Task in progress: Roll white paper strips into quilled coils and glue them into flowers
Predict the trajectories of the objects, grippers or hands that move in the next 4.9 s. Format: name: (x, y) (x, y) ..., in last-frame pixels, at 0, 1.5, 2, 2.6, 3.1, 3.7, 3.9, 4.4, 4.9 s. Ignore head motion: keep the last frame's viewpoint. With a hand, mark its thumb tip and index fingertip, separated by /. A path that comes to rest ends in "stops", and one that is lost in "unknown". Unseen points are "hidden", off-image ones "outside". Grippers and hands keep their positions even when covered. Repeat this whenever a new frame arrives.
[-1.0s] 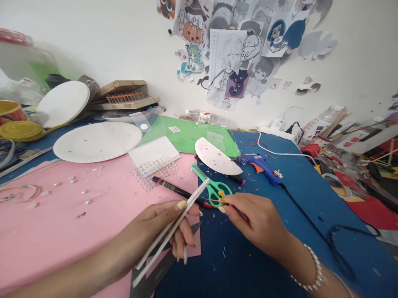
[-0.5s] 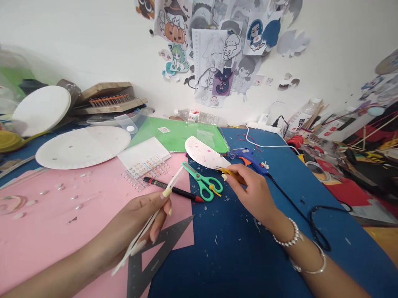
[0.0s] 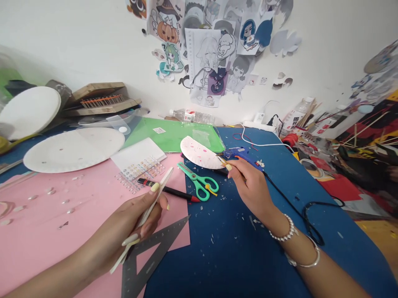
white paper strip: (146, 215) (151, 220) (149, 220) (149, 223) (150, 221) (149, 237) (153, 235) (150, 257) (159, 245)
yellow craft knife: (225, 163) (222, 188) (219, 187) (216, 189) (223, 190) stops
left hand: (159, 192)/(168, 210) (168, 194)/(175, 208) (164, 194)/(170, 216) (166, 195)/(175, 210) (168, 195)/(179, 210) (177, 201)/(179, 234) (177, 203)/(173, 243) (178, 212)/(177, 228) (182, 222)/(177, 231)
right hand: (230, 168)/(223, 166) (220, 178)/(222, 185) (220, 179)/(211, 181) (216, 185)/(205, 187) (230, 179)/(220, 173) (177, 191)/(173, 194) (185, 188)/(183, 195) (185, 201)/(181, 204) (186, 200)/(179, 200)

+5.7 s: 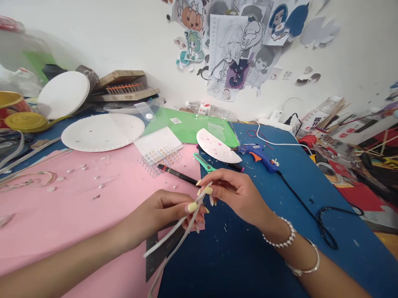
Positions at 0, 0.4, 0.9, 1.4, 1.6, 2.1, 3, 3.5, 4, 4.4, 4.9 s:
white paper strip: (185, 222) (178, 211) (176, 209) (178, 209) (178, 208) (180, 210) (179, 209) (180, 211) (182, 205) (181, 206) (184, 204)
yellow craft knife: (242, 182) (242, 182) (229, 171) (211, 186) (207, 187) (207, 190) (208, 188) (207, 191) (209, 187) (208, 189) (208, 192)
left hand: (200, 206)/(204, 221) (196, 189)/(200, 201) (192, 190)/(195, 191) (192, 191)/(198, 188) (194, 192)/(200, 190) (195, 197)/(201, 194) (193, 194)/(199, 195) (192, 199)/(200, 197) (191, 193)/(200, 194) (190, 195)/(198, 195) (191, 199)/(202, 197)
right hand: (206, 190)/(198, 186) (233, 170)/(234, 171) (232, 175)/(233, 174) (213, 190)/(211, 187) (213, 193)/(211, 192) (213, 196)/(213, 198) (212, 193)/(214, 192) (212, 197)/(211, 195) (214, 193)/(216, 193) (213, 195)/(213, 191) (216, 197)/(212, 194)

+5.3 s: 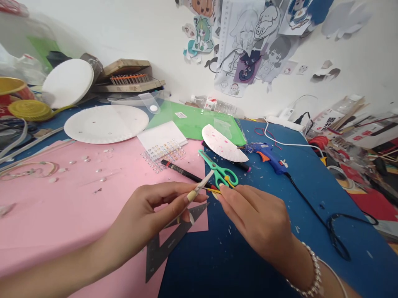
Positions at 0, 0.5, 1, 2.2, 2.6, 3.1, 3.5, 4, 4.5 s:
white paper strip: (192, 198) (190, 195) (187, 208) (193, 193) (185, 195) (195, 197) (200, 197) (201, 200) (199, 209)
yellow craft knife: (215, 190) (215, 187) (213, 190) (221, 185) (226, 180) (229, 205) stops
left hand: (196, 196)/(206, 196) (195, 192)/(204, 190) (196, 198)/(209, 193) (194, 197)/(206, 190) (195, 190)/(200, 192) (202, 195)/(206, 201) (201, 204)/(210, 200) (208, 209)/(213, 219) (208, 213)/(215, 227)
right hand: (226, 199)/(220, 193) (221, 195)/(221, 188) (220, 198)/(215, 188) (227, 189)/(222, 180) (223, 180)/(218, 173) (221, 186)/(217, 189) (223, 184)/(220, 189) (228, 177)/(225, 180) (235, 173)/(234, 179)

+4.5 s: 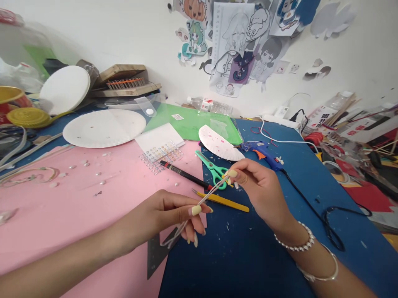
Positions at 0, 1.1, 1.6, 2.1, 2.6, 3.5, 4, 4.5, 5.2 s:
white paper strip: (197, 207) (200, 221) (194, 244) (192, 247) (185, 245) (188, 241) (188, 228) (193, 226) (198, 223)
left hand: (205, 211)/(212, 223) (206, 246)/(211, 246) (210, 232)/(214, 240) (209, 234)/(212, 246) (207, 231)/(204, 239) (207, 216)/(205, 225) (200, 195)/(200, 201) (201, 196)/(201, 201) (195, 189)/(196, 197)
right hand: (230, 171)/(229, 177) (230, 169)/(228, 176) (212, 194)/(216, 203) (213, 196)/(215, 206) (215, 197)/(208, 201) (214, 196)/(204, 185) (200, 223)/(188, 221) (202, 227)/(192, 223) (205, 236)/(196, 229)

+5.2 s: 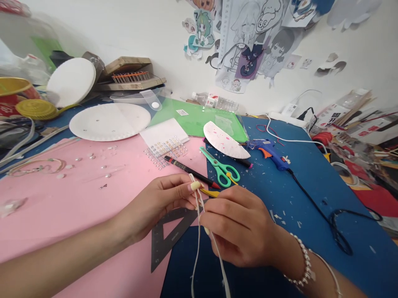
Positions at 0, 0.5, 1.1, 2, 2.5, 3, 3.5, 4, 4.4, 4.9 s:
white paper strip: (203, 219) (210, 211) (208, 212) (203, 216) (206, 218) (206, 216) (206, 215) (207, 214) (208, 217) (210, 220)
left hand: (200, 185)/(200, 194) (199, 185)/(204, 189) (205, 197)/(203, 203) (208, 208)/(212, 222) (212, 215)/(215, 237) (213, 217)/(225, 227) (214, 227)/(218, 235) (212, 225)/(218, 238) (212, 229)/(218, 246) (215, 231)/(222, 241)
right hand: (209, 233)/(200, 225) (214, 204)/(210, 198) (213, 209)/(207, 209) (205, 215)/(209, 201) (206, 216)/(202, 194) (211, 206)/(206, 200) (211, 204)/(210, 201) (210, 205)/(209, 203) (211, 209)/(209, 210) (212, 207)/(215, 213)

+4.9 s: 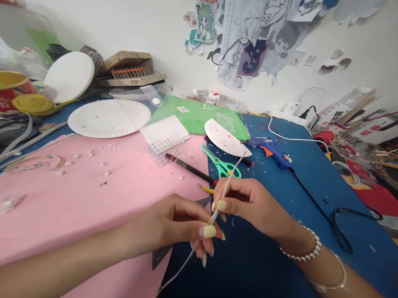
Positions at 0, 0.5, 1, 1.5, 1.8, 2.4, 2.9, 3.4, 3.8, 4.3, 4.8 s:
white paper strip: (213, 219) (213, 215) (213, 217) (219, 216) (230, 178) (221, 198) (200, 202) (208, 216) (209, 214) stops
left hand: (218, 230)/(224, 240) (216, 226)/(216, 235) (215, 229)/(217, 242) (215, 212)/(216, 238) (210, 196)/(211, 227) (214, 203)/(218, 212) (203, 189)/(204, 194) (213, 218)/(212, 226) (216, 220)/(217, 226) stops
right hand: (214, 205)/(217, 212) (215, 204)/(214, 207) (214, 208)/(217, 210) (226, 201)/(227, 206) (246, 174)/(244, 176) (228, 201)/(227, 204) (212, 208)/(206, 211) (215, 205)/(211, 195) (214, 206)/(215, 208) (212, 202)/(213, 208) (211, 205)/(213, 212)

